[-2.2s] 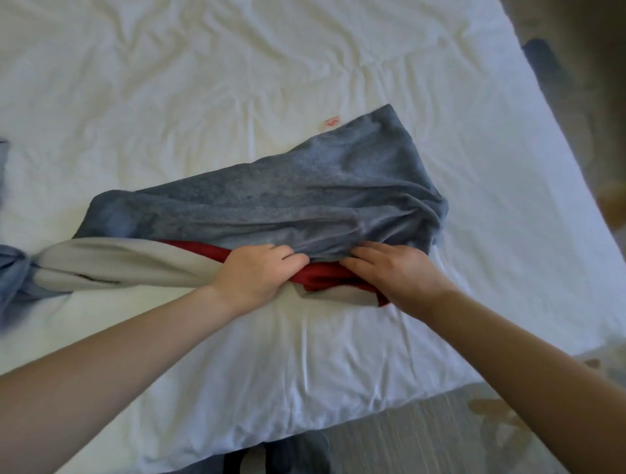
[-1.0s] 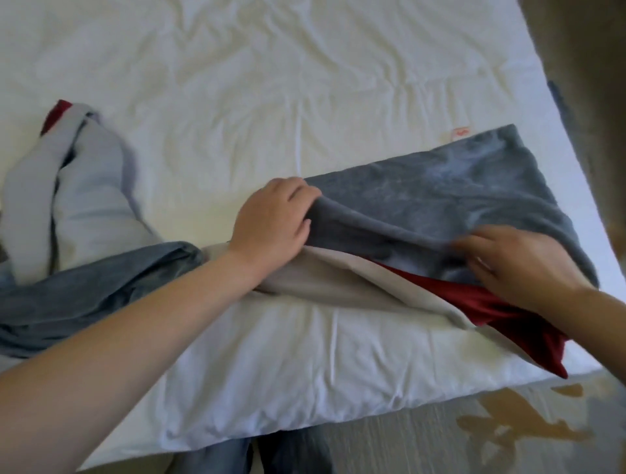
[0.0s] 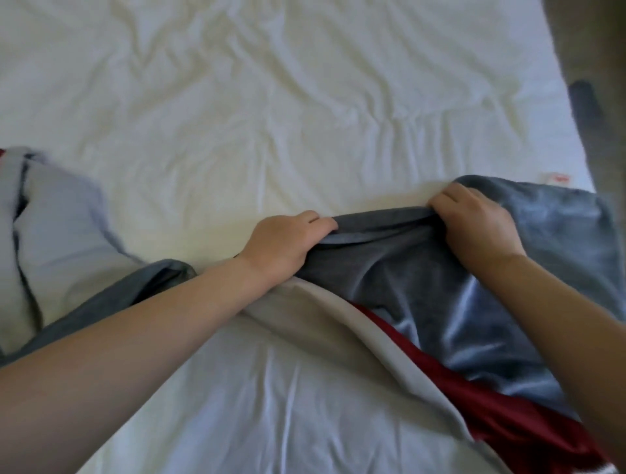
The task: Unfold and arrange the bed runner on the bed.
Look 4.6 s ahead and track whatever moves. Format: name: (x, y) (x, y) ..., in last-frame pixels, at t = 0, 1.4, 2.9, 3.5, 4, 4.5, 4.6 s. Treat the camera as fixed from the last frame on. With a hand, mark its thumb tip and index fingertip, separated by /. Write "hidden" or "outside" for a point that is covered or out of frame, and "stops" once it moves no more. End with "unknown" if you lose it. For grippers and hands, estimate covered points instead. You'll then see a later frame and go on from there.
blue, gray and red bed runner: (342, 279) (305, 245) (98, 299) outside (72, 267) (68, 278) (68, 284)
left hand: (306, 235)/(334, 223) (330, 302)/(348, 276) outside/(9, 321) outside outside outside outside
right hand: (455, 222)/(446, 216) (439, 375)/(431, 348) (17, 410)/(41, 305) outside (77, 276)/(101, 253) (107, 275)/(101, 256) (100, 277)/(98, 261)

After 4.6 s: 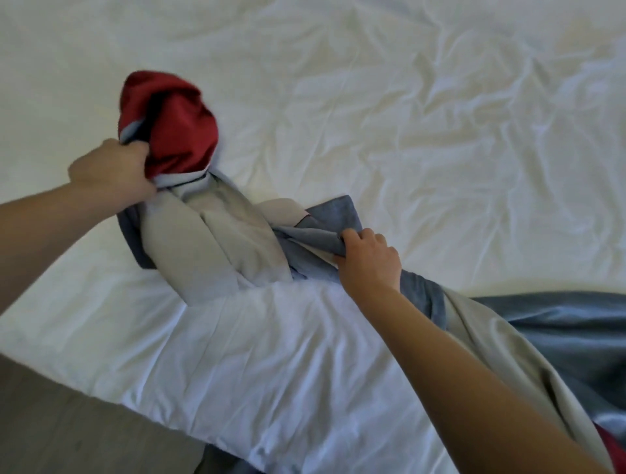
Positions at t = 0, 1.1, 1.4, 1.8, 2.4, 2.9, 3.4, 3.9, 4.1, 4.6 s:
blue, gray and red bed runner: (323, 249) (152, 191) (165, 197) (248, 238) (323, 255) (399, 303) (397, 320) (421, 253) (408, 272) (410, 294)
left hand: (156, 187)/(137, 161) (45, 140)/(55, 120) (32, 196)/(23, 169) (197, 183)/(230, 159) (284, 275)/(312, 220) (342, 233)/(348, 228) (379, 292)/(393, 270) (389, 227)/(396, 216) (387, 266)/(401, 241) (396, 272)/(383, 274)
right hand: (342, 255)/(346, 242) (182, 146)/(186, 133) (186, 153)/(190, 134) (252, 184)/(259, 187) (350, 249)/(346, 245) (437, 319)/(431, 309) (415, 315)/(425, 327) (456, 254)/(463, 247) (443, 277)/(443, 267) (445, 292)/(441, 282)

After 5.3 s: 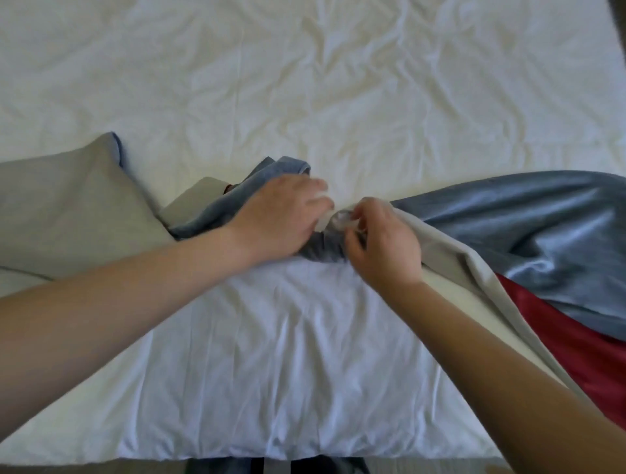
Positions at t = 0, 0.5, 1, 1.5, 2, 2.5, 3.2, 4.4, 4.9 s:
blue, gray and red bed runner: (333, 239) (331, 220) (271, 222) (146, 186) (113, 153) (125, 147) (72, 120) (111, 91) (88, 100)
left hand: (313, 217)/(317, 213) (191, 174)/(202, 154) (98, 133)/(104, 109) (94, 190)/(96, 193) outside (55, 230)/(62, 196) outside (20, 275)/(20, 260) (40, 257)/(58, 250)
right hand: (350, 228)/(356, 218) (355, 208)/(360, 214) (357, 246)/(352, 241) (185, 204)/(182, 186) (194, 153)/(196, 138) (186, 158)/(185, 122) (159, 87)/(156, 70) (123, 272)/(111, 254) (135, 236)/(112, 203)

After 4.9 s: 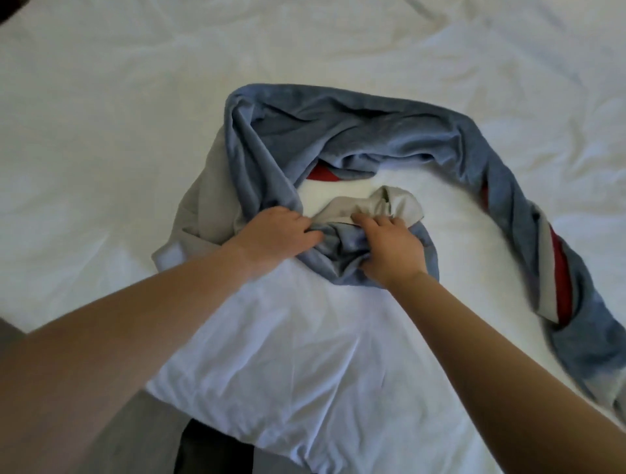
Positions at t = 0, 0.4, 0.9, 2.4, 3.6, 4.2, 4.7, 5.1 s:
blue, gray and red bed runner: (440, 142) (325, 137) (276, 125) (497, 217) (504, 311) (503, 267) (520, 305) (543, 292)
left hand: (296, 242)/(307, 240) (139, 166)/(151, 178) (83, 128)/(96, 133) (450, 193)/(467, 176) (446, 263)/(451, 263) (457, 158)/(458, 157) (513, 268)/(510, 265) (519, 245)/(509, 250)
right hand: (368, 256)/(357, 215) (195, 236)/(201, 233) (102, 200)/(111, 185) (535, 225)/(530, 238) (563, 356)/(585, 326) (496, 313)/(494, 290) (581, 319)/(572, 321) outside

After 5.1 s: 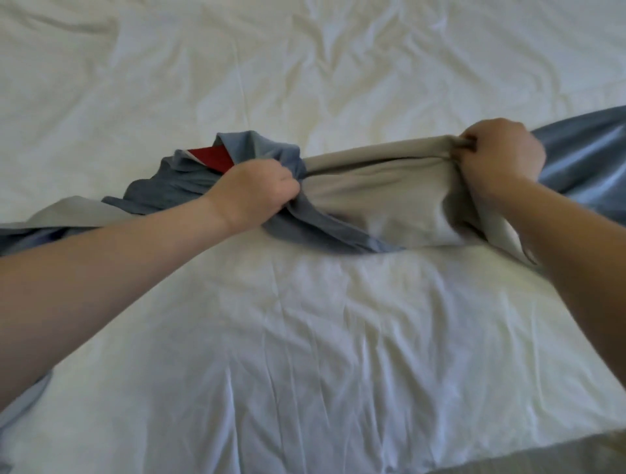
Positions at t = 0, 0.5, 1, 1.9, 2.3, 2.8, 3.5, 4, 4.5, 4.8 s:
blue, gray and red bed runner: (342, 205) (341, 184) (300, 232) (251, 268) (181, 254) (209, 292) (178, 289) (211, 294) (237, 255) (235, 257)
left hand: (276, 188)/(274, 198) (289, 174)/(324, 166) (250, 224)/(249, 223) (160, 231)/(168, 213) (120, 253)/(115, 262) (161, 271)/(188, 253) (116, 320)/(122, 313) (218, 247)/(215, 237) (172, 193)/(182, 193) (147, 143)/(157, 139)
right hand: (464, 144)/(464, 148) (293, 214)/(313, 203) (329, 238)/(322, 236) (221, 237)/(235, 240) (202, 243)/(198, 239) (232, 277)/(229, 259) (223, 321)/(216, 314) (236, 284)/(234, 263) (234, 366)/(215, 356) (176, 413)/(170, 398)

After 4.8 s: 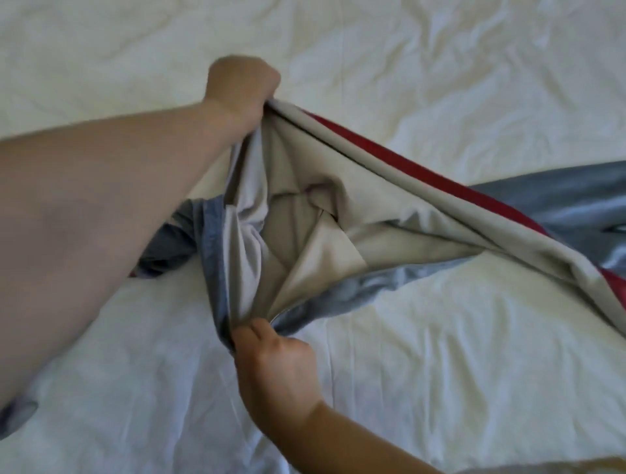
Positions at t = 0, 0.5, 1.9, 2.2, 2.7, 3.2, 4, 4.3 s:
blue, gray and red bed runner: (328, 225) (296, 220) outside (122, 217) (137, 233) (70, 160) (35, 230) (164, 217)
left hand: (255, 87)/(259, 85) (251, 162)/(223, 183) outside outside outside/(28, 152) outside outside (74, 216)/(105, 185)
right hand: (246, 373)/(247, 357) (261, 318)/(282, 323) (47, 108)/(38, 80) (76, 275)/(79, 249) (85, 238)/(81, 203) (11, 115)/outside (50, 256)/(37, 220) (98, 255)/(101, 244)

